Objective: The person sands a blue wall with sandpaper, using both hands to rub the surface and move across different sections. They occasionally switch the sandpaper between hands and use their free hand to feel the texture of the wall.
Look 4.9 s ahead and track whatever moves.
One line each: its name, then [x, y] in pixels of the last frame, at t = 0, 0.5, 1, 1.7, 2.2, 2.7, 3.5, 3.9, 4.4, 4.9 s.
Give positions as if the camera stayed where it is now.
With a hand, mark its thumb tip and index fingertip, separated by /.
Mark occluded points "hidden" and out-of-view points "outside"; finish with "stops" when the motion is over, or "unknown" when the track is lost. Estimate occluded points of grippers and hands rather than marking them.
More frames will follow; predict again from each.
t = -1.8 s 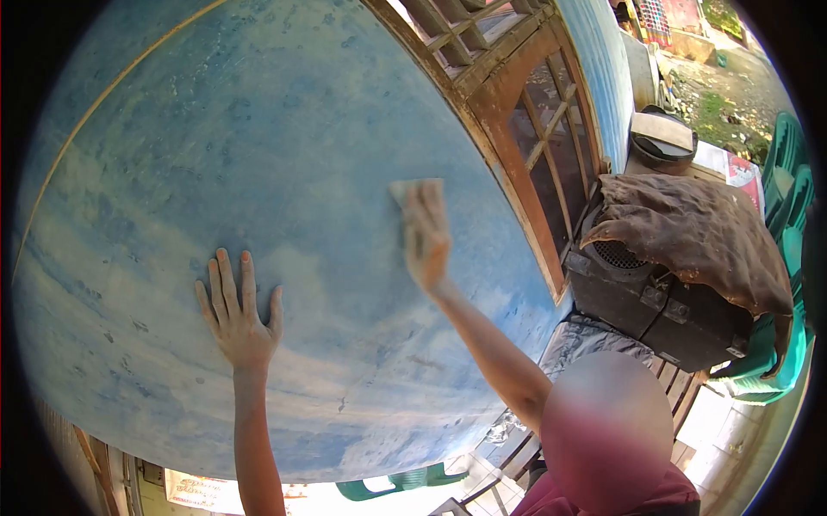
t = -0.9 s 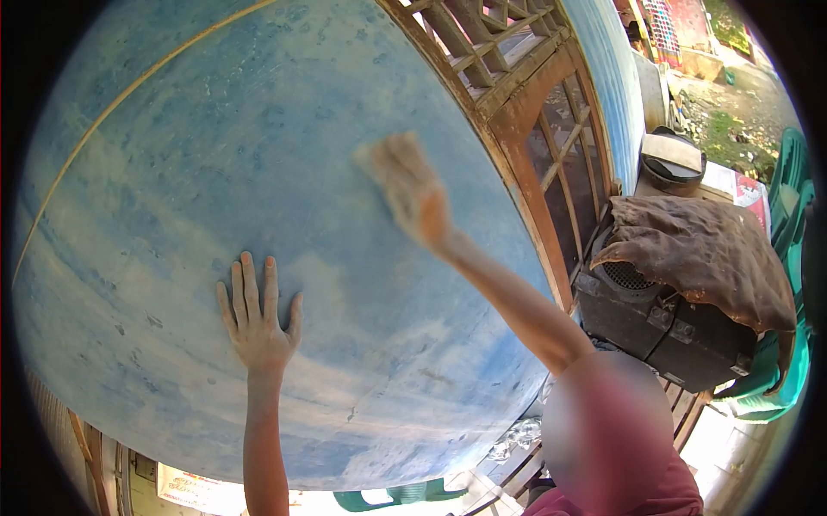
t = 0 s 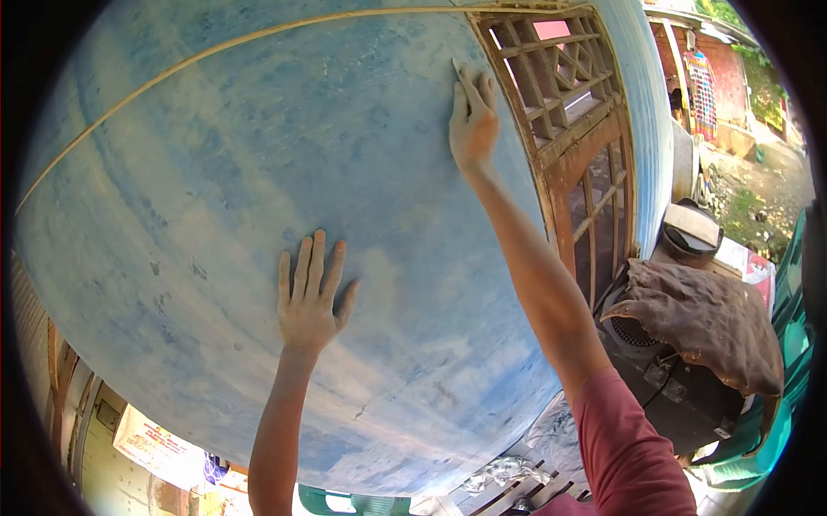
folded piece of sandpaper: [472, 84] [378, 49] [328, 55] [371, 121] [315, 219] [400, 191] [401, 280] [447, 290] [406, 342] [406, 353]
left hand: [351, 281]/[341, 243] [236, 233]/[206, 195] [229, 232]/[194, 199] [214, 238]/[190, 210] [221, 262]/[194, 232] [250, 302]/[228, 274] [269, 319]/[241, 296] [292, 341]/[265, 318] [315, 370]/[295, 348] [319, 377]/[302, 357]
right hand: [440, 96]/[427, 78] [395, 56]/[387, 36] [299, 99]/[287, 91] [319, 173]/[299, 148] [337, 222]/[312, 204] [381, 223]/[375, 197] [403, 301]/[387, 286] [423, 319]/[418, 300] [425, 348]/[417, 329] [397, 370]/[389, 352]

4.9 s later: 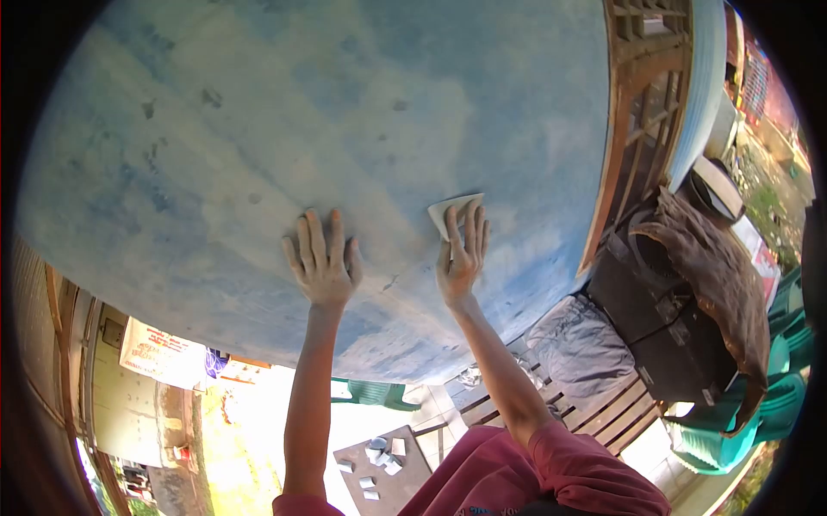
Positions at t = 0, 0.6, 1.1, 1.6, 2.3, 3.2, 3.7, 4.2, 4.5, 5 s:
folded piece of sandpaper: [456, 215] [169, 235] [156, 263] [157, 276] [170, 306] [182, 314] [206, 338] [214, 364] [244, 335] [167, 298]
left hand: [351, 240]/[333, 213] [232, 305]/[194, 300] [249, 313]/[205, 311] [248, 323]/[202, 328] [194, 322]/[165, 315] [211, 335]/[184, 324] [232, 357]/[207, 344] [229, 374]/[211, 363] [247, 350]/[248, 337] [178, 319]/[177, 293]
right hand: [442, 236]/[439, 212] [198, 255]/[165, 249] [172, 261]/[146, 258] [182, 281]/[156, 282] [197, 311]/[168, 310] [169, 312]/[150, 298] [207, 338]/[185, 335] [223, 374]/[205, 372] [213, 361]/[193, 356] [186, 334]/[154, 319]

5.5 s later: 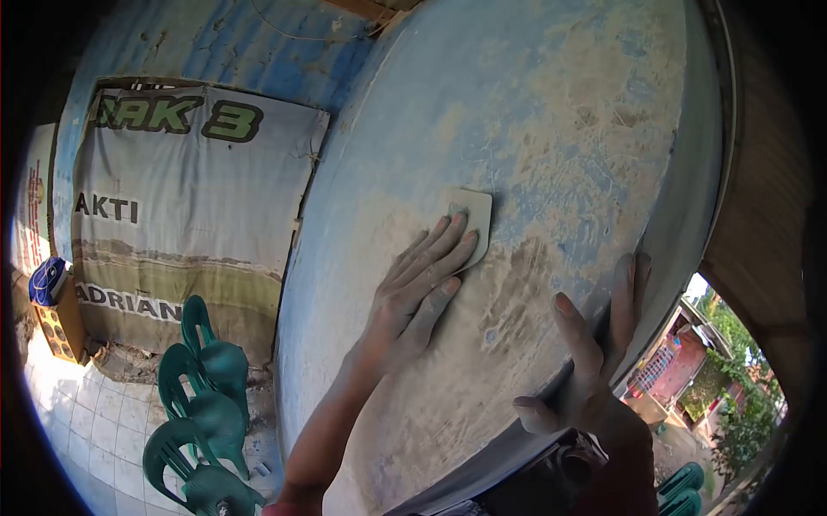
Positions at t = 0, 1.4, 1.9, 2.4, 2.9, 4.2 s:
folded piece of sandpaper: [465, 224] [394, 143] [409, 152] [386, 145] [397, 158] [391, 193]
left hand: [458, 286]/[471, 237] [389, 164]/[398, 142] [391, 172]/[402, 153] [381, 165]/[385, 144] [381, 182]/[391, 160] [368, 221]/[377, 187]
right hand: [512, 406]/[546, 299] [448, 175]/[466, 115] [442, 158]/[450, 107] [444, 155]/[452, 112] [441, 158]/[448, 110] [378, 219]/[391, 180]

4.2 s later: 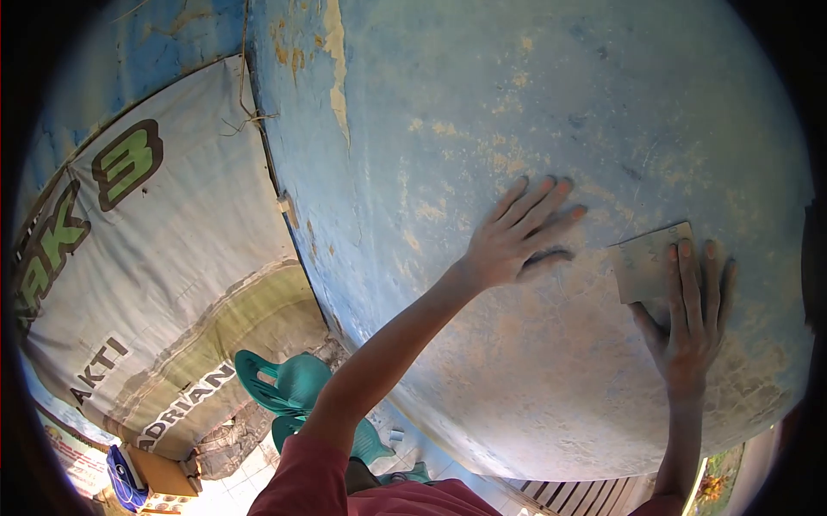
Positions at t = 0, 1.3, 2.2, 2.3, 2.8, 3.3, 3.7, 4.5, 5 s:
folded piece of sandpaper: [654, 264] [534, 188] outside outside [356, 12] hidden hidden [359, 79] [391, 147]
left hand: [568, 270]/[581, 218] [464, 273]/[419, 206] [394, 200]/[379, 151] [393, 184]/[376, 137] [398, 187]/[391, 144] [398, 189]/[390, 146] [400, 200]/[389, 158] [390, 256]/[379, 211] [401, 263]/[381, 215]
right hand: [634, 302]/[665, 253] [508, 214]/[495, 173] outside outside [359, 32]/[344, 19] [366, 29]/[357, 15] outside [360, 101]/[348, 83] [392, 159]/[376, 141]

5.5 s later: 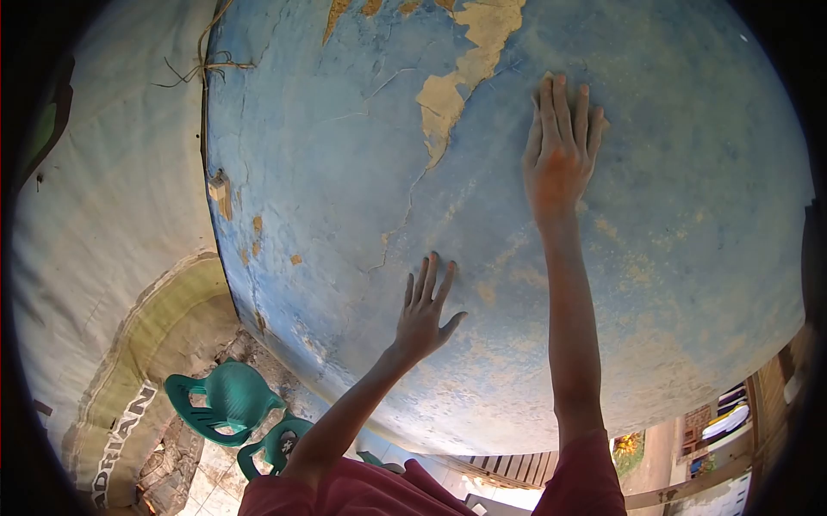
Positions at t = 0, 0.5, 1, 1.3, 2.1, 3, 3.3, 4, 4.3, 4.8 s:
folded piece of sandpaper: [569, 114] [525, 101] [491, 97] [514, 83] [474, 131] [499, 179] [533, 258] [613, 325] [658, 277] [695, 278]
left hand: [470, 315]/[453, 264] [461, 285]/[456, 229] [453, 283]/[455, 232] [450, 284]/[453, 232] unknown
right hand: [528, 123]/[532, 90] [487, 133]/[477, 100] [489, 111]/[483, 81] [485, 108]/[485, 83] [475, 141]/[469, 114] [483, 199]/[479, 170] [539, 273]/[539, 247] [607, 350]/[615, 337] [649, 359]/[669, 347] [682, 383]/[698, 372]

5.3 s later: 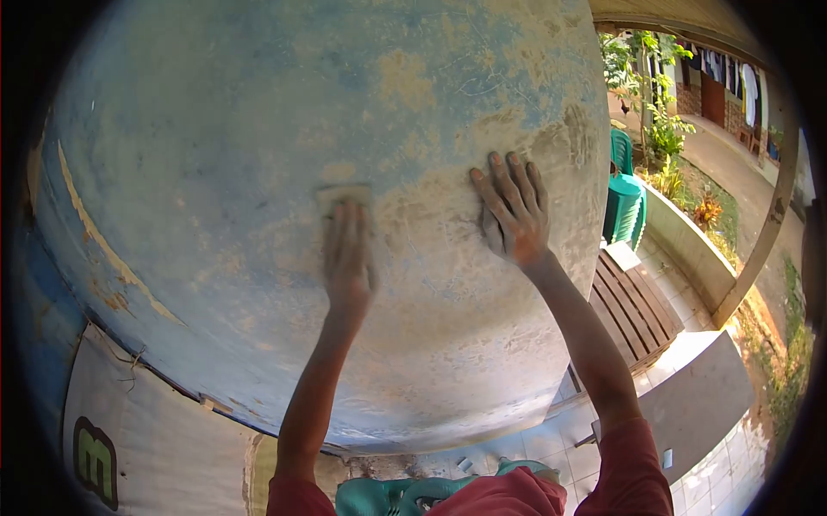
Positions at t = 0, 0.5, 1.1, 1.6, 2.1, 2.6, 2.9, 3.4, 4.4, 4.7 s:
folded piece of sandpaper: [344, 206] [376, 222] outside [213, 14] outside hidden hidden hidden outside hidden
left hand: [360, 238]/[358, 206] [349, 242]/[358, 210] [383, 33]/outside [248, 25]/[228, 11] unknown
right hand: [491, 203]/[476, 171] [515, 213]/[509, 180] [514, 215]/[510, 180] [522, 60]/[540, 17] [537, 60]/[556, 21] outside outside outside outside unknown

